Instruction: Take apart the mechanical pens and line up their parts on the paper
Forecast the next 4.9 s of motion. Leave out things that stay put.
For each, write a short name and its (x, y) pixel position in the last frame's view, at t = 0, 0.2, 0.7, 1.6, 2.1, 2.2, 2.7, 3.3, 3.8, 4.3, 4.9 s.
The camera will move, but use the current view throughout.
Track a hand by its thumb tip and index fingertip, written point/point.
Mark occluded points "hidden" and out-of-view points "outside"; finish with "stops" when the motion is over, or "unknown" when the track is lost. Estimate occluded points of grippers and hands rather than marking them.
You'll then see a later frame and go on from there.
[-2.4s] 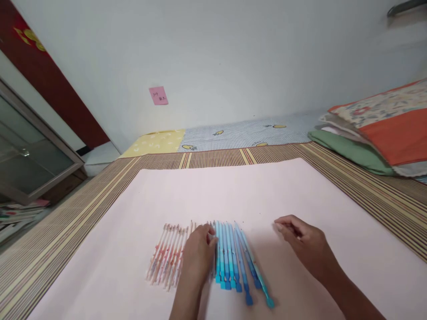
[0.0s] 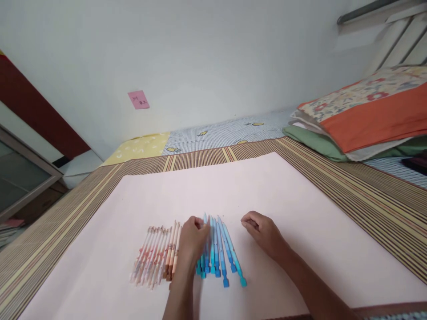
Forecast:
blue mechanical pen: (207, 243) (202, 233) (193, 231) (213, 229) (215, 228) (215, 228) (215, 228) (216, 228) (206, 226) stops
left hand: (205, 226)/(204, 226) (200, 221)/(197, 220) (194, 214)/(195, 211) (219, 218)/(220, 220) (222, 218)/(222, 221) (222, 217)/(222, 221) (221, 217)/(221, 220) (219, 217)/(220, 219) (213, 219)/(212, 220) (213, 216)/(212, 217) (211, 216)/(212, 216)
right hand: (245, 222)/(245, 228) (233, 213)/(230, 219) (228, 214)/(226, 220) (223, 209)/(225, 215) (225, 209)/(225, 213) (225, 209)/(225, 213) (225, 209)/(225, 213) (225, 209)/(221, 209) (241, 205)/(239, 206) stops

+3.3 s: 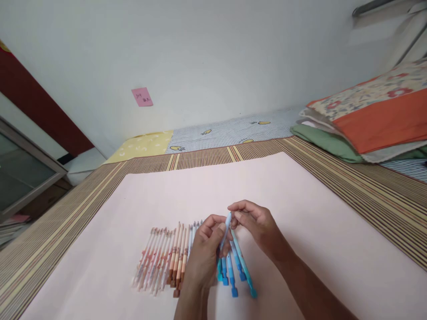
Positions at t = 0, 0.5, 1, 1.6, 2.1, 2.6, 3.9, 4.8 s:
blue mechanical pen: (225, 234) (212, 230) (215, 232) (214, 231) (223, 232) (223, 232) (224, 233) (213, 234)
left hand: (227, 221)/(229, 223) (220, 222)/(219, 223) (220, 220)/(219, 220) (219, 219)/(219, 219) (231, 222)/(230, 223) (230, 221)/(230, 223) (232, 223)/(231, 225) (217, 218)/(218, 219)
right hand: (234, 213)/(229, 212) (249, 208)/(246, 209) (249, 207)/(246, 215) (246, 209)/(246, 212) (232, 210)/(233, 214) (232, 210)/(233, 214) (233, 209)/(233, 218) (248, 194)/(234, 203)

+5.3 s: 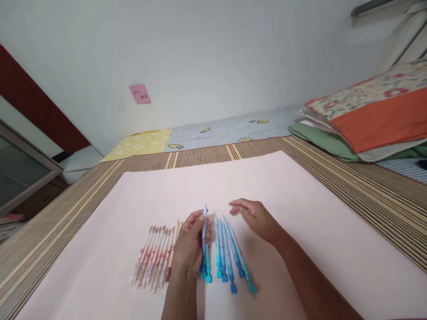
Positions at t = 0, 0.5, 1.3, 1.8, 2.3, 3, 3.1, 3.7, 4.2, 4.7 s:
blue mechanical pen: (204, 233) (213, 242) hidden hidden hidden hidden hidden hidden hidden hidden
turquoise mechanical pen: (242, 258) (242, 258) (233, 260) (234, 260) (226, 251) (229, 255) (229, 254) (228, 247) stops
bunch of blue pens: (223, 252) (223, 252) (223, 253) (217, 249) (214, 245) (214, 247) (214, 247) (214, 245) (213, 242) (216, 245)
bunch of pink and brown pens: (156, 256) (156, 256) (156, 256) (156, 256) (156, 256) (156, 256) (160, 258) (153, 263) (150, 265) (145, 275)
left hand: (207, 215)/(206, 213) (212, 226)/(214, 212) (210, 238)/(221, 227) outside/(191, 314) outside (162, 312)/(162, 283) (172, 291)/(176, 265) (180, 277)/(181, 256) (202, 238)/(199, 220) (215, 225)/(218, 210)
right hand: (237, 207)/(229, 205) (232, 217)/(225, 216) (233, 237)/(229, 234) (248, 291)/(229, 263) (219, 281)/(203, 262) (235, 280)/(225, 261) (233, 277)/(224, 261) (228, 267)/(223, 254) (226, 266)/(219, 246) (229, 271)/(223, 243)

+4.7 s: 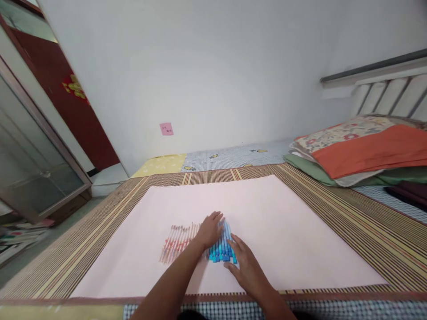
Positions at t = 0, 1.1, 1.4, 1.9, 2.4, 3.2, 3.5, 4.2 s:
left hand: (221, 227)/(224, 217) (207, 231)/(212, 225) (214, 228)/(217, 224) (181, 239)/(179, 225) (179, 253)/(172, 233) (194, 225)/(198, 225) (193, 224)/(197, 222) (181, 266)/(180, 242)
right hand: (230, 262)/(227, 241) (225, 264)/(222, 247) (222, 266)/(218, 248) (222, 267)/(219, 248) (223, 264)/(221, 247) (188, 296)/(184, 273) (192, 293)/(185, 272) (202, 283)/(191, 273)

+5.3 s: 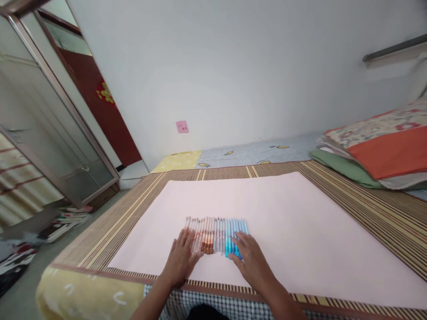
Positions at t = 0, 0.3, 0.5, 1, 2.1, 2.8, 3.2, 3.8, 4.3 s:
turquoise mechanical pen: (248, 236) (248, 236) (248, 236) (248, 236) (249, 237) (253, 237) (246, 223) (252, 213) (248, 208)
left hand: (200, 251)/(195, 232) (185, 219)/(188, 213) (202, 214)/(200, 209) (208, 215)/(206, 211) (198, 214)/(196, 210) (200, 213)/(198, 209) (226, 205)/(229, 207) (241, 212)/(238, 211) (242, 213)/(241, 213)
right hand: (234, 250)/(232, 238) (278, 216)/(271, 214) (258, 216)/(253, 219) (256, 232)/(255, 237) (256, 258)/(259, 252) (260, 250)/(264, 250) (250, 230)/(254, 237) (254, 213)/(253, 214) (248, 203)/(245, 205)

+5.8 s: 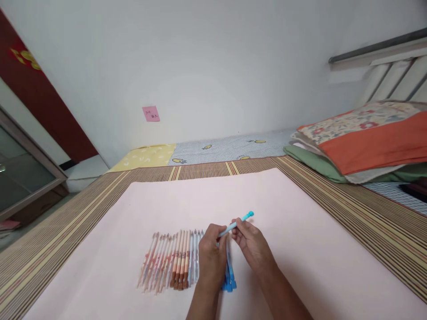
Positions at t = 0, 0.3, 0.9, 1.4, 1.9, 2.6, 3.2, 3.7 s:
turquoise mechanical pen: (234, 226) (237, 225) (236, 225) (235, 224) (231, 225) (223, 234) (222, 237) (221, 237)
left hand: (224, 234)/(229, 233) (224, 234)/(228, 232) (227, 233)/(232, 239) (221, 224)/(223, 238) (222, 225)/(222, 227) (211, 223)/(215, 224) (211, 222)/(206, 235) (212, 222)/(214, 226)
right hand: (236, 219)/(233, 223) (237, 218)/(234, 223) (238, 217)/(234, 224) (234, 219)/(230, 222) (234, 221)/(228, 219) (226, 236)/(231, 252) (222, 243)/(219, 246) (220, 240)/(221, 252)

